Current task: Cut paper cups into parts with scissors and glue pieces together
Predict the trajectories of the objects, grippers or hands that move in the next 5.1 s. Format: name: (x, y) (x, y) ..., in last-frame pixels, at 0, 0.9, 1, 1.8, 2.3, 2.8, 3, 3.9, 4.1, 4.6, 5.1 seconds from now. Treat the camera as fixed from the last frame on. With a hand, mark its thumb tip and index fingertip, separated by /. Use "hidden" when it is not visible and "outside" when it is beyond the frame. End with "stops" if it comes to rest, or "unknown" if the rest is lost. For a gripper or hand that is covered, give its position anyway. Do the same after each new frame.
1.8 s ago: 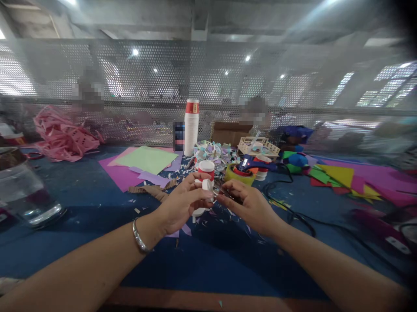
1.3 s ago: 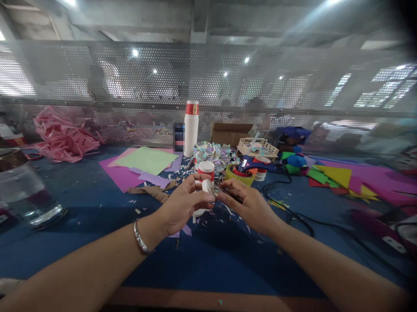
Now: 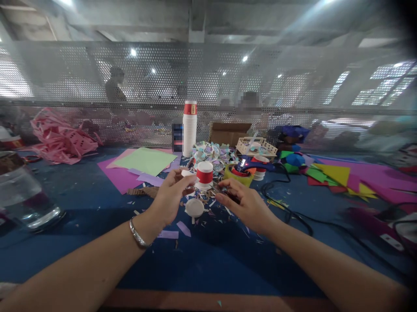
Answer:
white round paper cup base: (188, 175) (202, 184) (208, 194) (218, 223) stops
white round paper cup base: (194, 208) (194, 208) (194, 208) (197, 200) (212, 192) (213, 192) (213, 194) (216, 196) (215, 196) (216, 191) (216, 191)
left hand: (199, 175)/(191, 172) (211, 191)/(201, 180) (214, 203)/(207, 191) (189, 194)/(188, 196) (212, 190)/(209, 181) (208, 180)/(208, 186) (208, 180)/(210, 185) (210, 183)/(215, 190) (210, 182)/(215, 189) (212, 188)/(212, 178) (215, 195)/(209, 178)
right hand: (216, 194)/(217, 190) (219, 191)/(221, 187) (219, 191)/(221, 187) (218, 194)/(219, 190) (218, 194)/(219, 189) (220, 194)/(219, 186) (221, 193)/(219, 185) (225, 192)/(220, 187) stops

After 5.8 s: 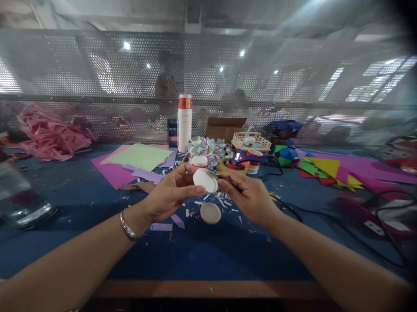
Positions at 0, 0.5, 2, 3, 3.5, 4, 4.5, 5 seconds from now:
left hand: (207, 189)/(200, 176) (203, 190)/(202, 175) (199, 179)/(206, 171) (197, 178)/(205, 175) (197, 176)/(207, 177) (199, 177)/(207, 172) (207, 189)/(205, 177) (203, 188)/(208, 178)

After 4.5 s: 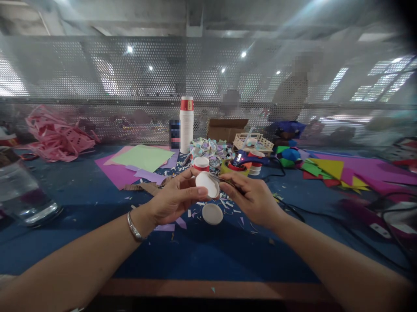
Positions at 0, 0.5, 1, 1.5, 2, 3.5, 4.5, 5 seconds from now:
left hand: (209, 190)/(207, 178) (205, 189)/(209, 179) (205, 189)/(210, 182) (202, 187)/(209, 181) (201, 185)/(212, 179) stops

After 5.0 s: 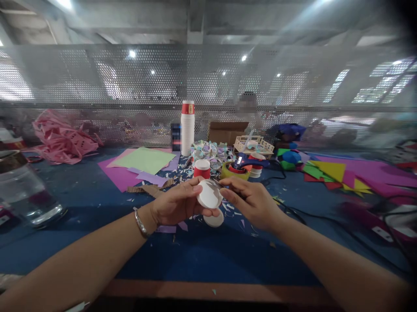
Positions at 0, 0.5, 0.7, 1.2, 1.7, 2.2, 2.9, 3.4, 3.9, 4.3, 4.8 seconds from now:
white round paper cup base: (208, 194) (209, 190) (207, 188) (202, 196) (201, 197) (199, 200) (197, 190) (194, 186) (194, 179) (187, 176) (188, 177)
small metal snip scissors: (219, 185) (221, 183) (221, 183) (218, 189) (217, 190) (217, 193) (224, 186) (226, 182) (226, 191) (224, 191) (226, 187)
left hand: (202, 186)/(213, 185) (202, 182)/(216, 182) (209, 188)/(215, 180) (211, 188)/(211, 196) (212, 191)/(211, 200) (210, 195)/(208, 202) (209, 197)/(207, 190) (199, 192)/(203, 185) (198, 180)/(198, 188) (193, 178)/(200, 174) (185, 169)/(195, 165)
right hand: (221, 190)/(215, 188) (222, 189)/(217, 190) (222, 188)/(218, 188) (217, 193)/(214, 190) (216, 195)/(212, 192) (215, 196)/(211, 195) (216, 190)/(216, 186) (219, 185)/(222, 178) (223, 196)/(227, 192) (227, 196)/(227, 189) (219, 190)/(221, 184)

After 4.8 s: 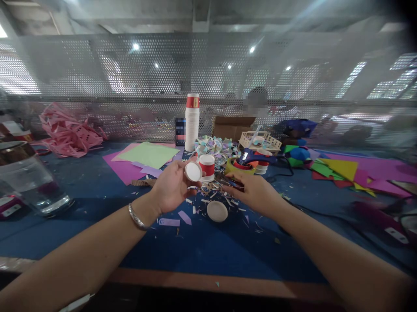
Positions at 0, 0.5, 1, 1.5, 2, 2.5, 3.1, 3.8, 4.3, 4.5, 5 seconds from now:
white round paper cup base: (193, 172) (200, 172) (205, 175) (206, 177) (207, 179) stops
small metal snip scissors: (231, 183) (228, 180) (223, 183) (220, 186) stops
left hand: (190, 164)/(199, 159) (204, 171)/(209, 158) (211, 185)/(211, 158) (211, 189)/(215, 159) (210, 193)/(220, 163) (210, 193)/(219, 166) (209, 192)/(218, 166) (208, 193)/(222, 167) stops
right hand: (223, 185)/(226, 179) (221, 182)/(219, 176) (220, 187)/(215, 186) (220, 189)/(215, 192) (218, 194)/(214, 196) (219, 187)/(218, 194) (221, 187)/(220, 194) (220, 187)/(221, 196) stops

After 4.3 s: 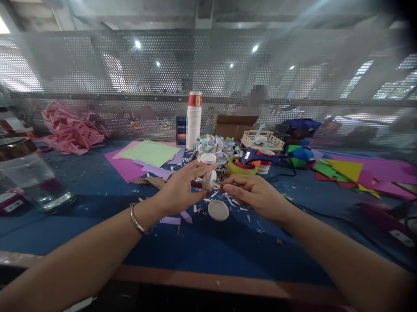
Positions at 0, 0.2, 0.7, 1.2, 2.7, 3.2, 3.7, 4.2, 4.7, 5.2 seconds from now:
white round paper cup base: (209, 180) (209, 180) (208, 180) (204, 173) (208, 205) (206, 206) (206, 208) (204, 208) (206, 209) (208, 207)
small metal snip scissors: (221, 186) (221, 186) (221, 185) (245, 159) (220, 190) (220, 189) stops
left hand: (210, 192)/(222, 165) (211, 193)/(223, 164) (210, 192)/(224, 167) (210, 187)/(214, 164) (211, 198)/(209, 204) (215, 199)/(211, 207) (218, 203)/(214, 210) (213, 205)/(209, 211) (215, 204)/(208, 212) (218, 205)/(209, 212)
right hand: (222, 186)/(223, 195) (222, 186)/(222, 196) (222, 187)/(223, 197) (249, 159)/(242, 167) (212, 193)/(215, 197) (210, 197)/(217, 200) (212, 198)/(217, 202) (209, 200)/(216, 203) (212, 198)/(217, 201) (214, 198)/(220, 201)

